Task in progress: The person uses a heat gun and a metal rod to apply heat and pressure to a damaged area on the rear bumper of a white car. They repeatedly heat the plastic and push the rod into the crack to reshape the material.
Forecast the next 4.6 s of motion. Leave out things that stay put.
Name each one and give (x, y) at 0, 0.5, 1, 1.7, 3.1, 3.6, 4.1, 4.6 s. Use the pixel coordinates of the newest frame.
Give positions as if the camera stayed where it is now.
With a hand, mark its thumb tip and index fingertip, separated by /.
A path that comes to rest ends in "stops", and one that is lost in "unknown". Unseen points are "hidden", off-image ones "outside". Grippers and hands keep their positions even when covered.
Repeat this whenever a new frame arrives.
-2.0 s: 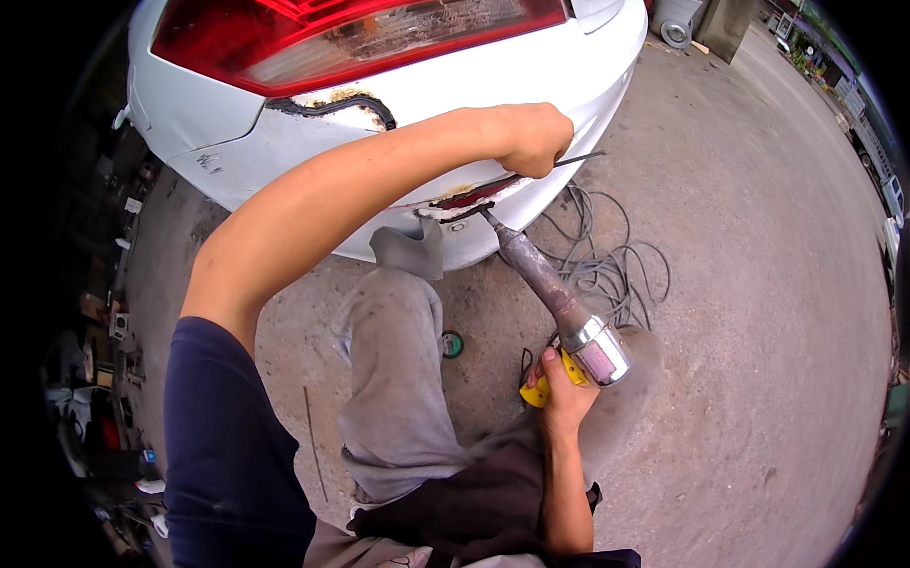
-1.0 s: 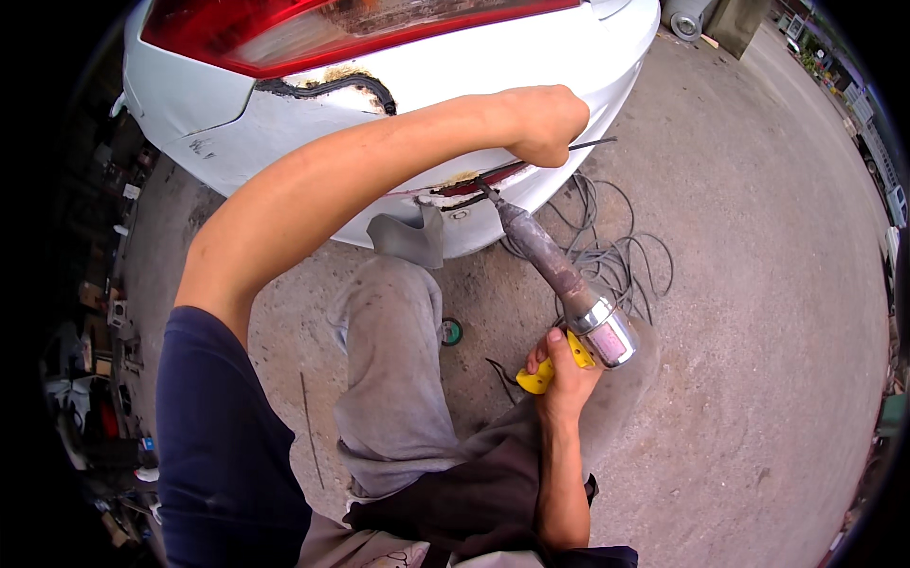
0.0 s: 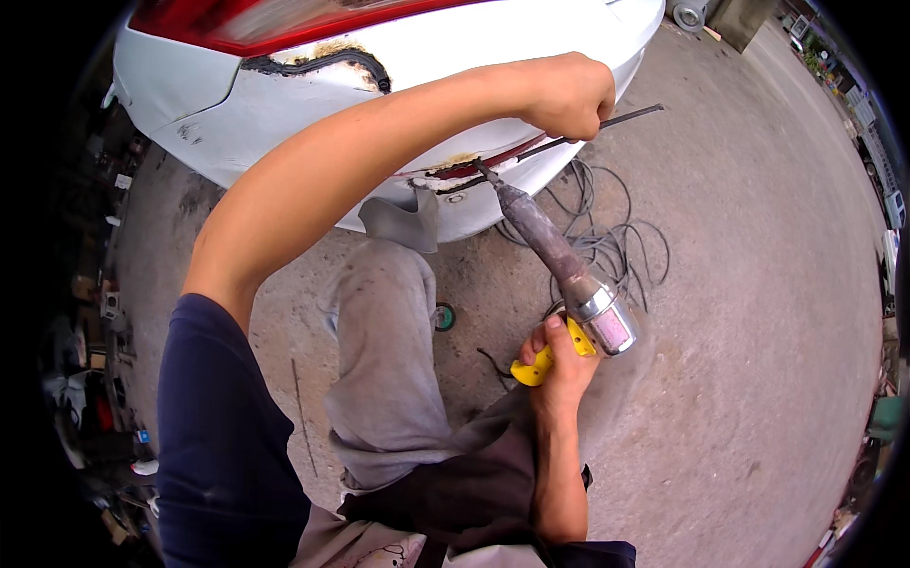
heat gun with yellow handle: (577, 283) (595, 309) (598, 317) (595, 316) (578, 308) (581, 305) (586, 302) (570, 299)
thin black welding rod: (593, 128) (368, 224) (357, 196) (340, 264) (352, 200) (374, 225) (368, 227) (339, 258)
grey flexible sheet: (402, 220) (402, 220) (402, 220) (402, 220) (402, 220) (402, 220) (420, 243) (393, 262)
left hand: (583, 128)/(580, 122) (372, 246)/(365, 240) (358, 208)/(354, 201) (348, 266)/(350, 241) (368, 203)/(361, 200) (379, 209)/(382, 206) (390, 216)/(391, 207) (349, 244)/(356, 242)
right hand: (554, 319)/(556, 319) (574, 346)/(571, 341) (574, 354)/(572, 346) (573, 350)/(563, 344) (560, 341)/(552, 340) (558, 341)/(553, 338) (564, 340)/(558, 338) (548, 339)/(544, 338)

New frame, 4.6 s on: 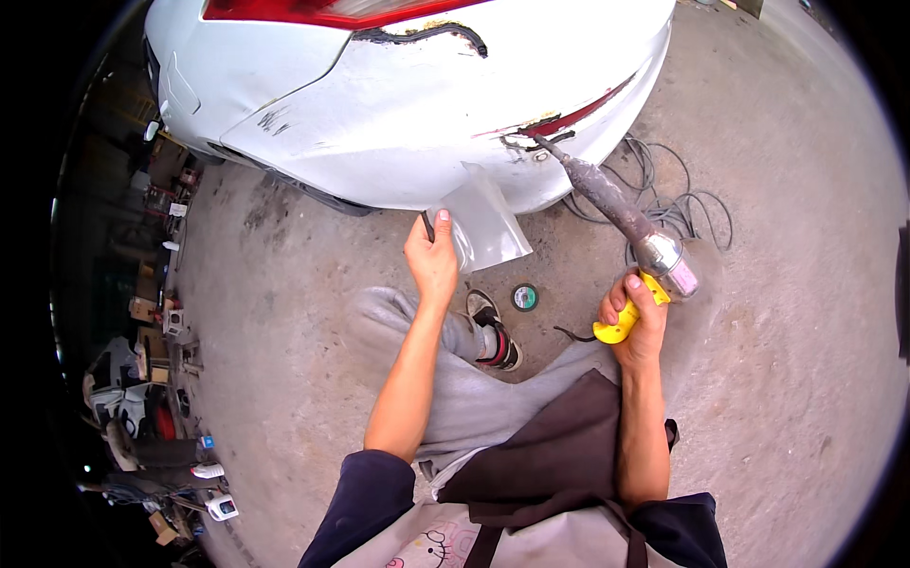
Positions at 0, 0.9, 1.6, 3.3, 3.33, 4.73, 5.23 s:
heat gun with yellow handle: (647, 239) (638, 255) (692, 272) (702, 262) stops
thin black welding rod: (428, 227) (340, 339) (491, 295) (485, 249) (480, 244) (486, 211) (491, 199)
grey flexible sheet: (482, 223) (349, 309) (470, 233) (523, 242) (519, 240) (537, 188) (532, 164)
left hand: (438, 212)/(443, 213) (333, 315)/(337, 317) (469, 231)/(489, 231) (510, 243)/(518, 228) (506, 239)/(512, 221) (513, 182)/(521, 197) (512, 153)/(513, 186)
right hand: (633, 277)/(628, 280) (632, 286)/(628, 299) (685, 311)/(673, 313) (688, 300)/(675, 302) (687, 300)/(674, 302) stops

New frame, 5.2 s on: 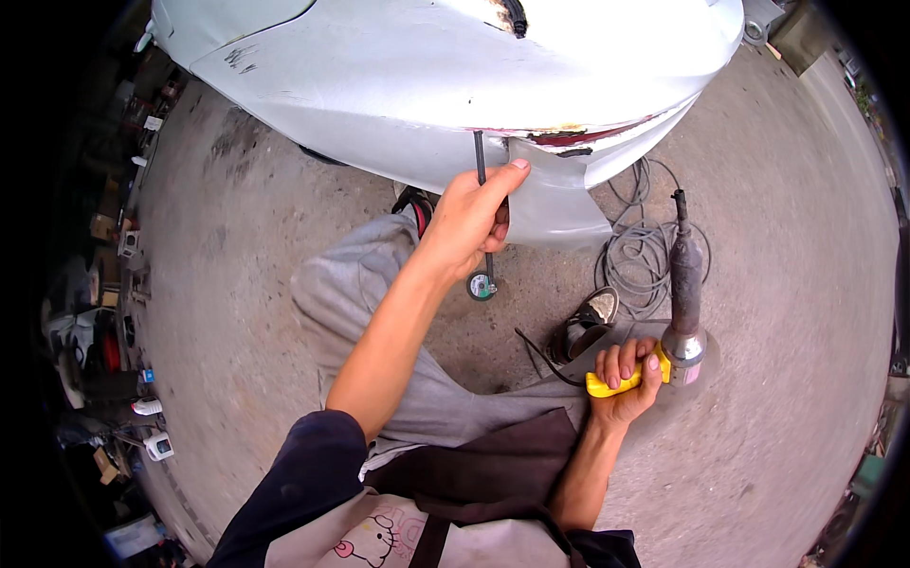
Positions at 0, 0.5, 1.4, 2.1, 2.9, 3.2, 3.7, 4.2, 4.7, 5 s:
heat gun with yellow handle: (684, 324) (683, 325) (720, 241) (723, 244) (719, 239) (723, 234) (725, 227) (726, 222) (723, 221) (716, 226)
thin black welding rod: (485, 210) (494, 212) (499, 212) (502, 233) (530, 199) (540, 199) (541, 204) (543, 212) (552, 208) (550, 198)
grey flexible sheet: (552, 199) (560, 202) (572, 197) (572, 198) (553, 175) (553, 173) (552, 173) (551, 173) (559, 174) (560, 171)
left hand: (524, 163)/(514, 201) (531, 156)/(527, 190) (534, 153)/(523, 187) (528, 173)/(553, 178) (601, 192)/(539, 159) (608, 189)/(542, 155) (602, 188)/(553, 163) (599, 192)/(543, 162) (611, 197)/(541, 159) (605, 186)/(545, 154)
right hand: (657, 356)/(643, 353) (657, 359)/(644, 354) (687, 260)/(670, 258) (688, 263)/(671, 259) (682, 258)/(665, 257) (687, 253)/(667, 257) (690, 248)/(666, 261) (689, 243)/(671, 254) (690, 244)/(669, 255) (682, 249)/(662, 260)

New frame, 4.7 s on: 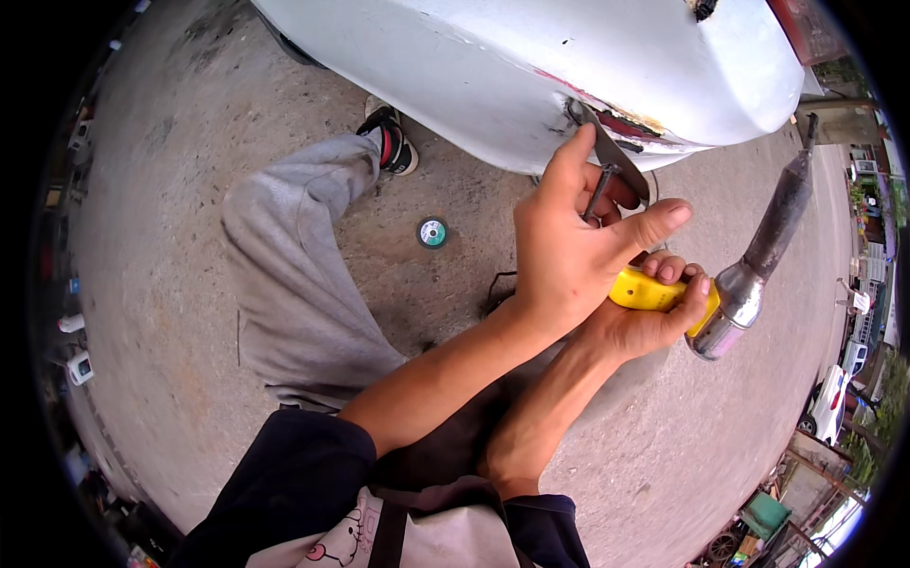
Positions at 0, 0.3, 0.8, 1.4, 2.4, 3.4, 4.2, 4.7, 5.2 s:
heat gun with yellow handle: (746, 273) (739, 274) (750, 272) (740, 273) (669, 304) (640, 232) (632, 231) stops
thin black welding rod: (597, 193) (598, 181) (582, 212) (591, 246) (465, 239) (399, 241) (410, 304) (427, 306) (435, 290)
grey flexible sheet: (619, 160) (623, 159) (613, 173) (623, 187) (519, 257) (458, 297) stops
left hand: (671, 212)/(598, 134) (670, 199)/(603, 130) (656, 219)/(593, 138) (644, 240)/(591, 160) (506, 244)/(488, 250) (402, 181)/(422, 209) (411, 254)/(434, 272) (430, 260)/(452, 275) (432, 243)/(464, 253)
right hand: (708, 279)/(683, 281) (699, 281)/(676, 283) (708, 280)/(682, 282) (697, 284)/(669, 274) (640, 327)/(629, 325) (627, 266)/(616, 264) (617, 263)/(605, 267) (611, 264)/(600, 264) (610, 267)/(599, 268)

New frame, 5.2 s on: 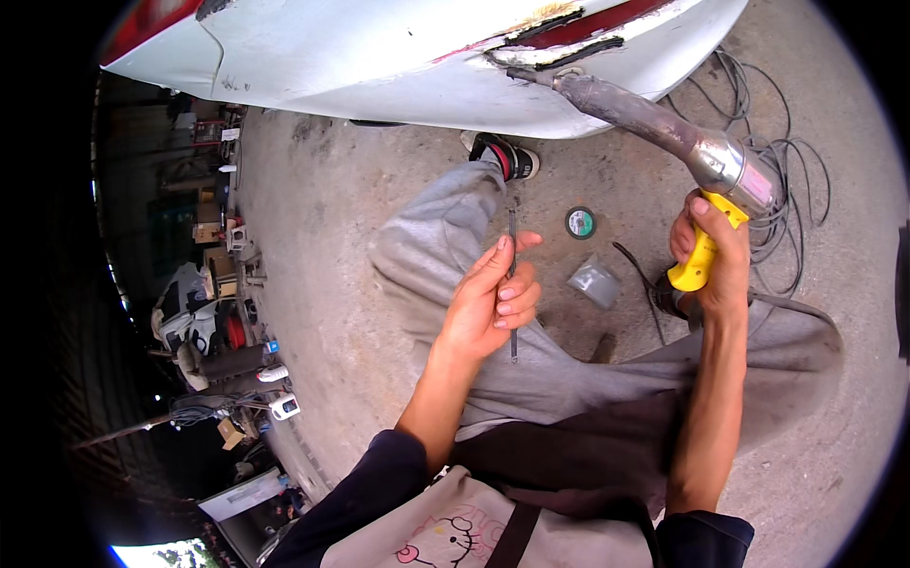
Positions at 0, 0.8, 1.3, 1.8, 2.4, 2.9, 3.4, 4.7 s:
thin black welding rod: (513, 284) (450, 217) (469, 218) (456, 219) (433, 213) (408, 216) hidden hidden
left hand: (498, 243)/(533, 242) (436, 163)/(475, 162) (447, 164)/(477, 146) (425, 170)/(456, 149) (444, 169)/(448, 136) (435, 168)/(441, 136) unknown

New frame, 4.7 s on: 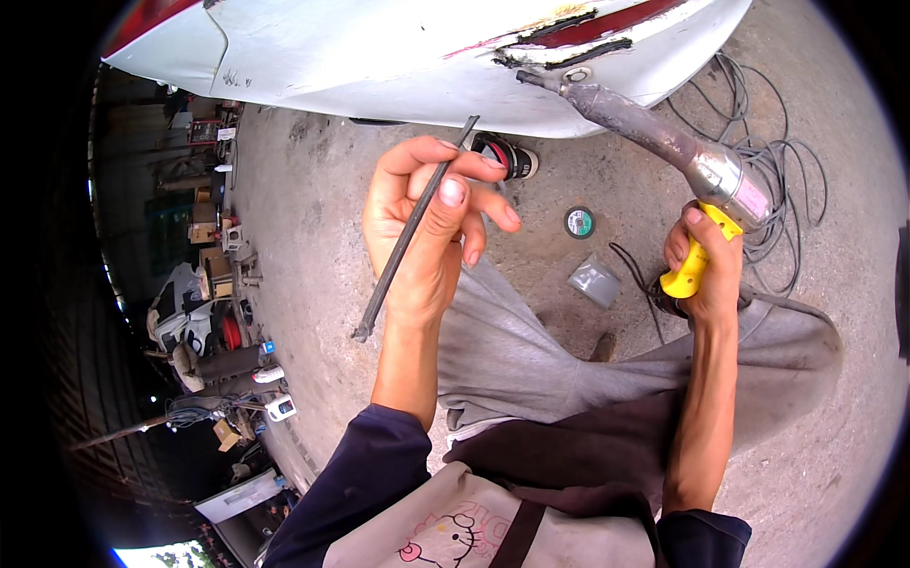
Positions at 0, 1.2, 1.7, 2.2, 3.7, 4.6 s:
heat gun with yellow handle: (700, 165) (696, 151) (693, 153) (685, 142) stops
right hand: (694, 209)/(689, 212) (695, 201)/(689, 205) (693, 201)/(685, 207) (690, 185)/(679, 200) stops

